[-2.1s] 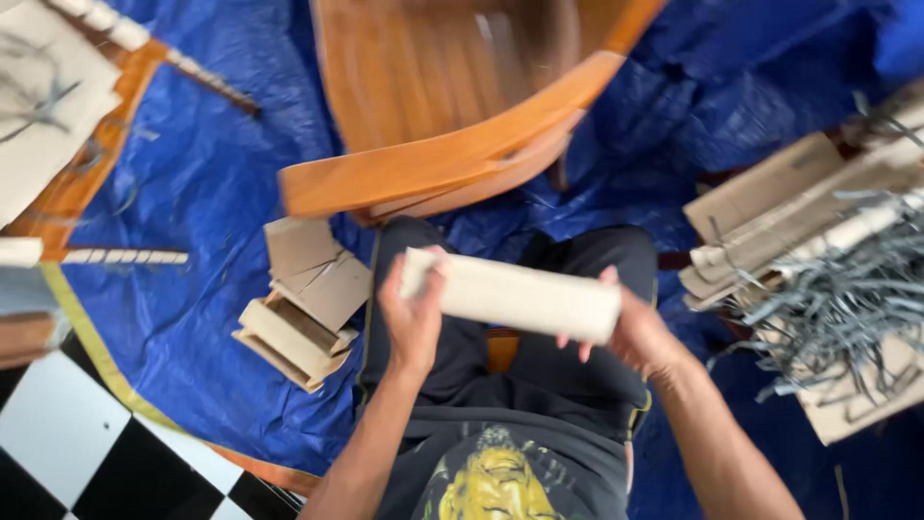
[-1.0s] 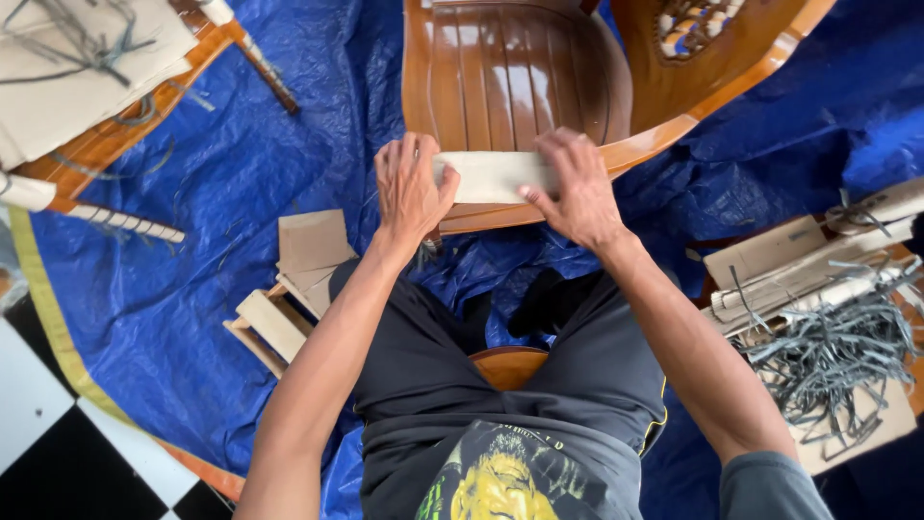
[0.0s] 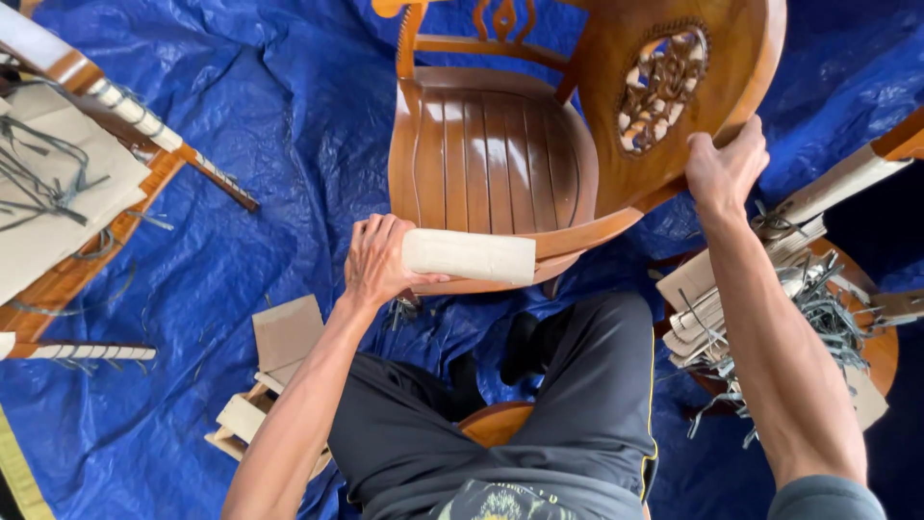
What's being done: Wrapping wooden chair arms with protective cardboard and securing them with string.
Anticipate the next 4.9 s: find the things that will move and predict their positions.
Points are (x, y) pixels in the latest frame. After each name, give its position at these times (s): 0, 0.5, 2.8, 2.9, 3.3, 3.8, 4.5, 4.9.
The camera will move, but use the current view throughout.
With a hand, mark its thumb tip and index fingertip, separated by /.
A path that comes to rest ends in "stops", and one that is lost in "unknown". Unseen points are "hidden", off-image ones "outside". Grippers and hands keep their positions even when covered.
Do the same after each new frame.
varnished wooden armchair: (534, 137) (564, 199) stops
folded cardboard strip: (455, 254) (458, 250) hidden (321, 313) (503, 230) (477, 255) (483, 270) (486, 267)
right hand: (700, 132)/(730, 116) (704, 229)/(724, 209) unknown

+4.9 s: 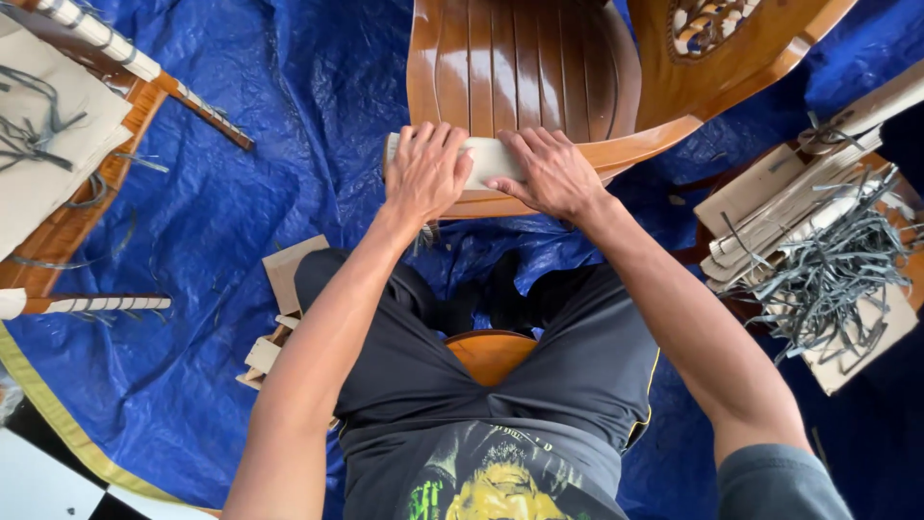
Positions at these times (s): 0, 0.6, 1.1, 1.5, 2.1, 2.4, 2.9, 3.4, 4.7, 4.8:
grey plastic string: hidden hidden hidden hidden hidden (888, 280) outside (620, 227) (511, 210) (511, 210)
left hand: (473, 155)/(462, 141) (490, 169)/(463, 133) (501, 176)/(490, 120) (539, 186)/(525, 130) (533, 188)/(524, 136) (531, 188)/(521, 135) (528, 192)/(514, 140) (535, 185)/(519, 133) (550, 175)/(517, 162) (551, 172)/(518, 161)
right hand: (490, 183)/(507, 134) (484, 193)/(516, 138) (500, 199)/(536, 146) (538, 200)/(569, 139) (831, 293)/(853, 301) (911, 273)/(883, 279) outside (602, 251)/(595, 249) (510, 182)/(513, 184) (507, 186)/(511, 185)

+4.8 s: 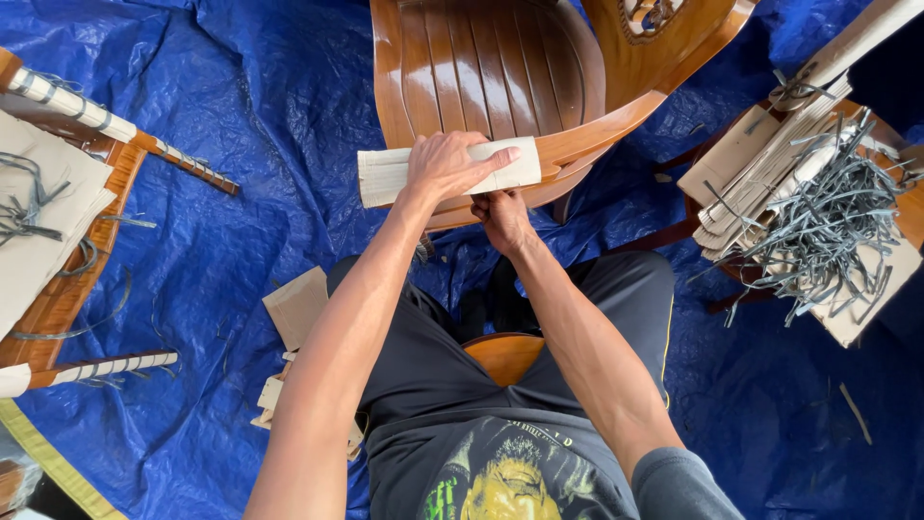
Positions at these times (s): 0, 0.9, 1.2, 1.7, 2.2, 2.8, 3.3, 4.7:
grey plastic string: (488, 205) (482, 174) (493, 138) (486, 154) (486, 169) (487, 183) (494, 166) (488, 173)
left hand: (517, 161)/(486, 156) (480, 133)/(472, 85) (485, 138)/(480, 116) (476, 155)/(478, 142) (478, 192)/(482, 180) (491, 188)/(482, 182) (489, 190)/(482, 187) (480, 207)/(470, 212)
right hand: (481, 183)/(484, 181) (487, 222)/(483, 225) (491, 188)/(494, 181) (497, 157)/(499, 147) (495, 177)/(488, 171) (489, 180)/(495, 176) (507, 193)/(506, 182) (503, 178)/(513, 174)

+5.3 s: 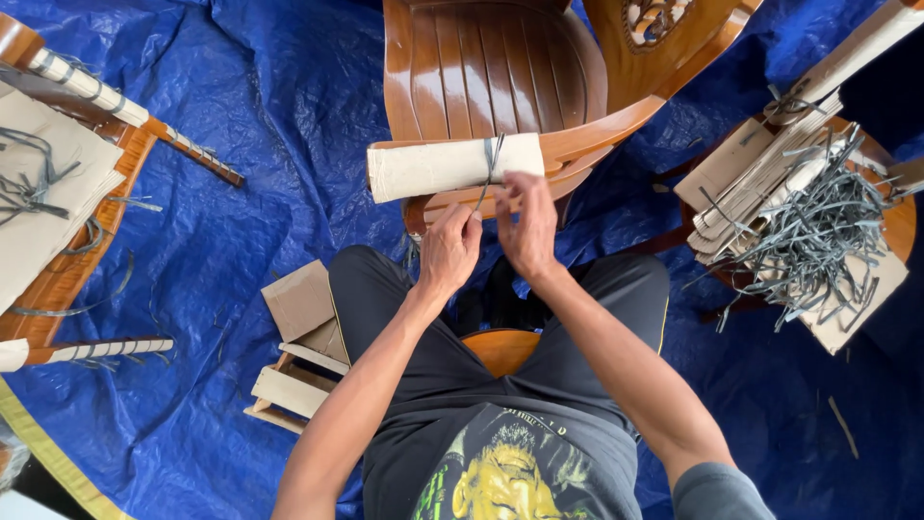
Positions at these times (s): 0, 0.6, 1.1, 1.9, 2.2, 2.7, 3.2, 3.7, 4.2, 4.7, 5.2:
left hand: (477, 214)/(470, 224) (466, 186)/(450, 144) (472, 175)/(446, 131) (476, 165)/(470, 131) (499, 159)/(495, 150) (488, 137)/(480, 136) (491, 165)/(490, 163) (490, 157)/(492, 155) (484, 173)/(500, 149) (490, 176)/(483, 154) (484, 171)/(500, 160)
right hand: (499, 193)/(505, 172) (489, 199)/(485, 183) (492, 196)/(487, 180) (498, 198)/(494, 184) (498, 194)/(495, 184) (497, 201)/(497, 191) (504, 166)/(503, 164) (486, 169)/(490, 172) (490, 176)/(494, 181) (497, 179)/(505, 169) (503, 179)/(506, 167)

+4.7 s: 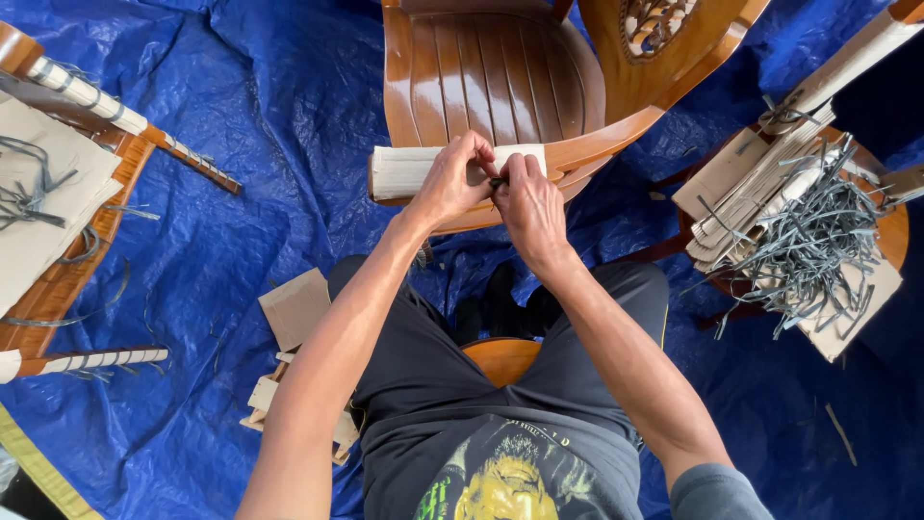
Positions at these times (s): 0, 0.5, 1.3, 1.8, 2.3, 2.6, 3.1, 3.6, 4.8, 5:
folded cardboard strip: (458, 169) (458, 169) (458, 169) (458, 169) (459, 163) (465, 162) stops
grey plastic string: hidden hidden hidden hidden hidden (765, 253) (890, 227) hidden (513, 253) (476, 278)
left hand: (494, 181)/(487, 159) (488, 175)/(503, 165) (494, 171)/(488, 166) (488, 161)/(492, 152) (484, 163)/(493, 147) (484, 161)/(496, 146) (490, 163)/(499, 147) (485, 157)/(493, 143) (478, 157)/(464, 116) (487, 189)/(472, 135)
right hand: (501, 184)/(509, 174) (507, 183)/(509, 171) (501, 189)/(514, 182) (526, 220)/(536, 213) (778, 261)/(781, 263) (757, 247)/(759, 258) outside/(916, 215) outside (511, 254)/(503, 253) (473, 231)/(467, 234)

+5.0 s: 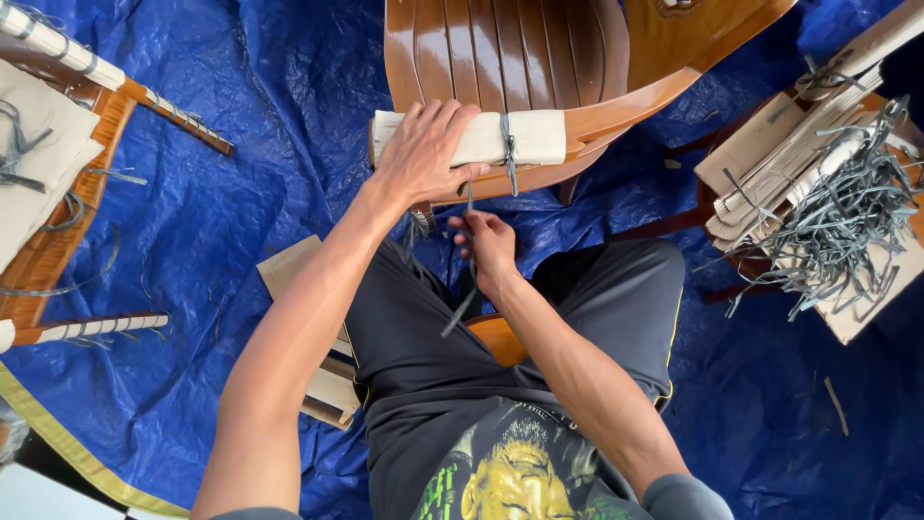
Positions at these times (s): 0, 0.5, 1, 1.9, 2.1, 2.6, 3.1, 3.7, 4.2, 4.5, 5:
grey plastic string: (472, 263) (463, 193) (472, 86) (471, 138) (474, 137) (463, 147) (465, 147) (464, 157) (473, 138) (472, 138) (476, 149)
left hand: (487, 172)/(472, 110) (467, 101)/(454, 91) (470, 91)/(464, 91) (475, 148)/(468, 141) (476, 151)/(466, 146) (464, 151)/(455, 149) (463, 164)/(458, 147) (463, 195)/(463, 182) (466, 137)/(463, 130) (454, 157)/(454, 125) (466, 159)/(454, 137)
right hand: (470, 213)/(464, 215) (476, 157)/(482, 158) (472, 161)/(465, 169) (476, 120)/(495, 120) (480, 118)/(488, 122) (473, 146)/(467, 129) (480, 137)/(479, 131) (477, 148)/(482, 138) (470, 161)/(466, 145) (468, 151)/(477, 148) (485, 170)/(480, 157)

